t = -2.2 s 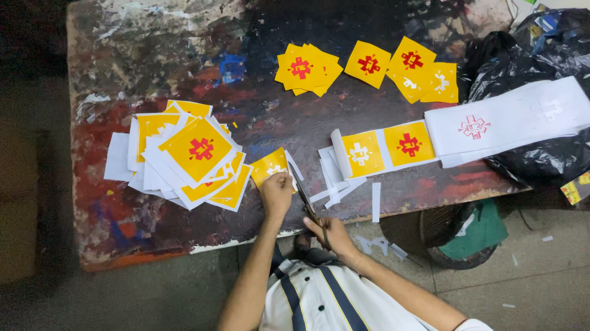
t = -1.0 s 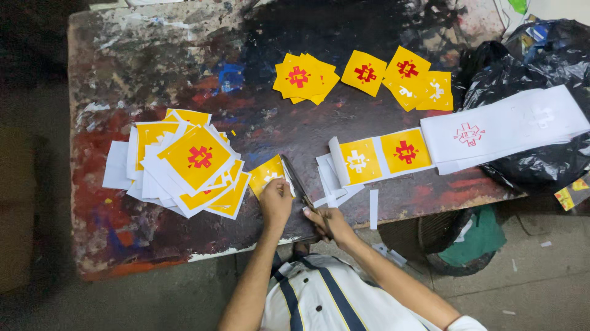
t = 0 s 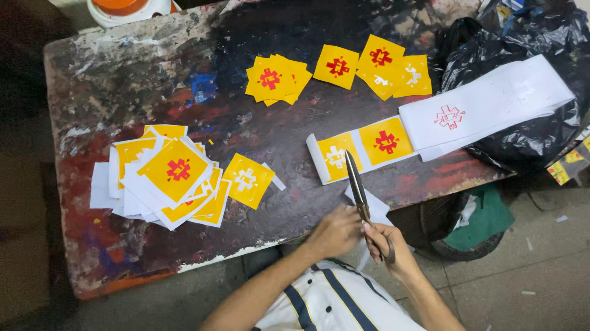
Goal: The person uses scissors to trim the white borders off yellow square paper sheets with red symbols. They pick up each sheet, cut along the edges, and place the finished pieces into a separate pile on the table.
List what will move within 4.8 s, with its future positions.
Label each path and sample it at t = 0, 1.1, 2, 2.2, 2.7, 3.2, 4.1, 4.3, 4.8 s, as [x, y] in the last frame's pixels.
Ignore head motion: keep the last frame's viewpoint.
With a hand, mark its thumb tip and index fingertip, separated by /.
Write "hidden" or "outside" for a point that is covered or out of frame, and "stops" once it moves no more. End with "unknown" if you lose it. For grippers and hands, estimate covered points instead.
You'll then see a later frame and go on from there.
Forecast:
large metal scissors: [364, 210] [356, 207] [347, 209] [334, 207] [330, 213] [336, 211] [327, 222] [326, 225] [323, 227]
yellow sheet with white symbol: [246, 180] [303, 193] [260, 88] stops
yellow sheet with red symbol: [177, 170] [177, 170] [169, 176] [163, 177] [169, 175] [237, 179] [264, 191] stops
left hand: [362, 232]/[359, 214] [293, 191]/[287, 181] [218, 175]/[185, 156] [200, 177]/[184, 165] [198, 178]/[184, 168] [253, 193]/[249, 182] [295, 194]/[287, 189] [290, 194]/[287, 192] [290, 190]/[278, 188]
right hand: [367, 226]/[371, 243] [360, 223]/[367, 241] [353, 225]/[359, 242] [341, 223]/[347, 240] [336, 228]/[344, 243] [341, 224]/[349, 242] [331, 235]/[343, 248] [329, 237]/[341, 251] [324, 238]/[338, 254]

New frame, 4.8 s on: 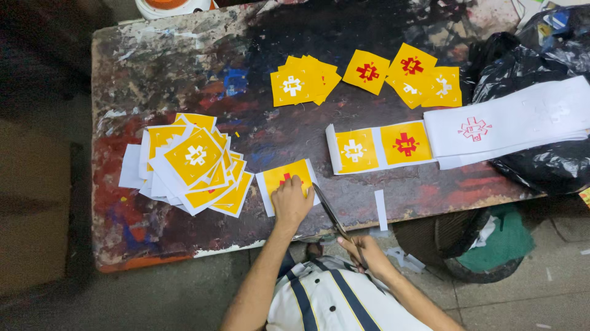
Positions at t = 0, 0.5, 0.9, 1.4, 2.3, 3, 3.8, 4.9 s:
large metal scissors: [340, 228] [341, 230] [342, 229] [342, 229] [350, 244] [334, 239] [324, 229] [315, 211]
left hand: [311, 187]/[299, 184] [297, 191]/[289, 189] [304, 191]/[298, 187] [291, 206]/[290, 198] [296, 190]/[294, 193] stops
right hand: [340, 239]/[353, 257] [341, 240]/[353, 258] [341, 239]/[353, 257] [342, 239]/[356, 256] [356, 264]/[365, 279] [332, 253]/[346, 265] [324, 239]/[339, 258] [314, 222]/[329, 241]

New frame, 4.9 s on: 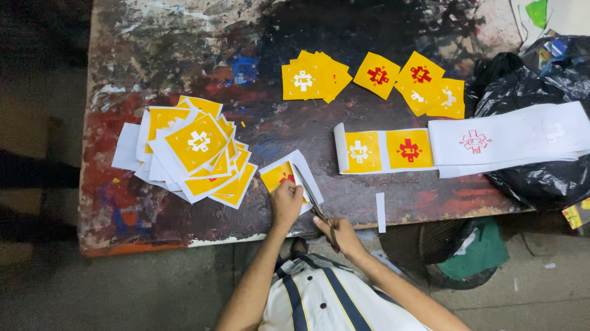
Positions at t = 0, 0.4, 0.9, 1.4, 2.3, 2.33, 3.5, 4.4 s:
large metal scissors: [317, 208] [318, 208] [311, 194] [352, 208] [339, 215] [339, 215] [338, 233] [326, 220]
left hand: [299, 186]/[296, 191] [299, 186]/[296, 191] [300, 187]/[297, 191] [292, 198]/[290, 192] [317, 183]/[304, 173] [317, 183]/[304, 173] [303, 185]/[300, 188] [303, 185]/[300, 187]
right hand: [316, 219]/[329, 238] [315, 220]/[331, 239] [310, 204]/[322, 221] [353, 219]/[361, 239] [340, 225]/[347, 245] [340, 226]/[347, 246] [338, 248]/[347, 265] [324, 229]/[337, 247]

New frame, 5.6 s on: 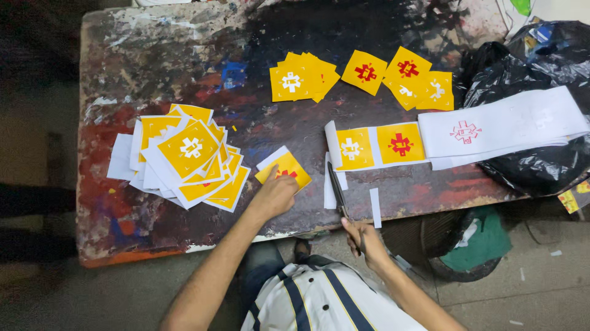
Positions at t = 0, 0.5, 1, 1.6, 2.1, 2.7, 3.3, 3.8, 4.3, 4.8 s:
large metal scissors: [343, 209] [342, 209] [330, 218] [328, 220] [337, 229] [327, 217] [323, 213] [315, 204] [313, 201] [325, 191]
yellow sheet with red symbol: [284, 174] [290, 174] [288, 171] [287, 170] [284, 182] [282, 186] stops
left hand: [290, 196]/[293, 192] [322, 189]/[303, 170] [300, 182]/[295, 182] [302, 180]/[298, 180] [296, 186]/[290, 190] [296, 188]/[291, 193] stops
right hand: [345, 221]/[351, 239] [345, 222]/[352, 241] [334, 230]/[340, 249] [329, 230]/[338, 249] [341, 245]/[352, 260] [324, 229]/[345, 242] [324, 226]/[342, 240] [313, 216]/[332, 230] [311, 214]/[331, 228] [324, 200]/[334, 217]

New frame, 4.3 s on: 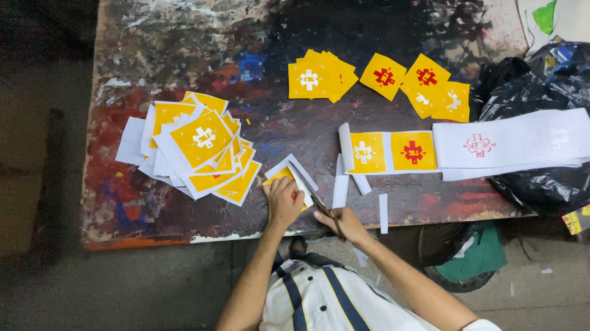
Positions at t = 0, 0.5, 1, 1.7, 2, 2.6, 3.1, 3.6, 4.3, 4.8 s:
large metal scissors: [319, 202] [332, 194] [347, 216] [338, 213] [337, 213] [340, 216] [324, 222] [316, 215] [313, 211] [309, 202]
yellow sheet with red symbol: [289, 188] [287, 185] [294, 176] [291, 181] [288, 180] [280, 179] [280, 177] [278, 178] stops
left hand: [301, 191]/[296, 194] [302, 192]/[296, 196] [314, 198]/[302, 183] [312, 176]/[297, 167] [301, 174]/[294, 166] [294, 175]/[289, 179] [289, 177]/[282, 166] stops
right hand: [317, 215]/[335, 231] [330, 202]/[339, 220] [348, 229]/[356, 246] [340, 224]/[351, 242] [338, 225]/[351, 242] [343, 230]/[353, 246] [324, 238]/[336, 254] [312, 220]/[324, 240] [312, 221]/[324, 239] [308, 214]/[321, 231]

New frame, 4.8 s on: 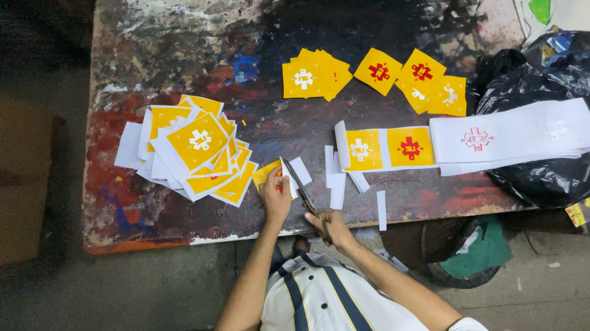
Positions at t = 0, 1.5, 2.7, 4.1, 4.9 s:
large metal scissors: [309, 202] [350, 207] [334, 200] [351, 219] [342, 221]
yellow sheet with red symbol: [274, 180] [317, 74] stops
yellow sheet with white symbol: [200, 140] [200, 140] [237, 132] [293, 181] [289, 183]
left hand: [287, 178]/[281, 166] [314, 127]/[311, 114] [227, 156]/[224, 142] [321, 182]/[310, 168] [309, 190]/[306, 177]
right hand: [308, 214]/[321, 230] [349, 220]/[357, 235] [333, 211]/[337, 229] [354, 235]/[362, 252] [345, 236]/[354, 252]

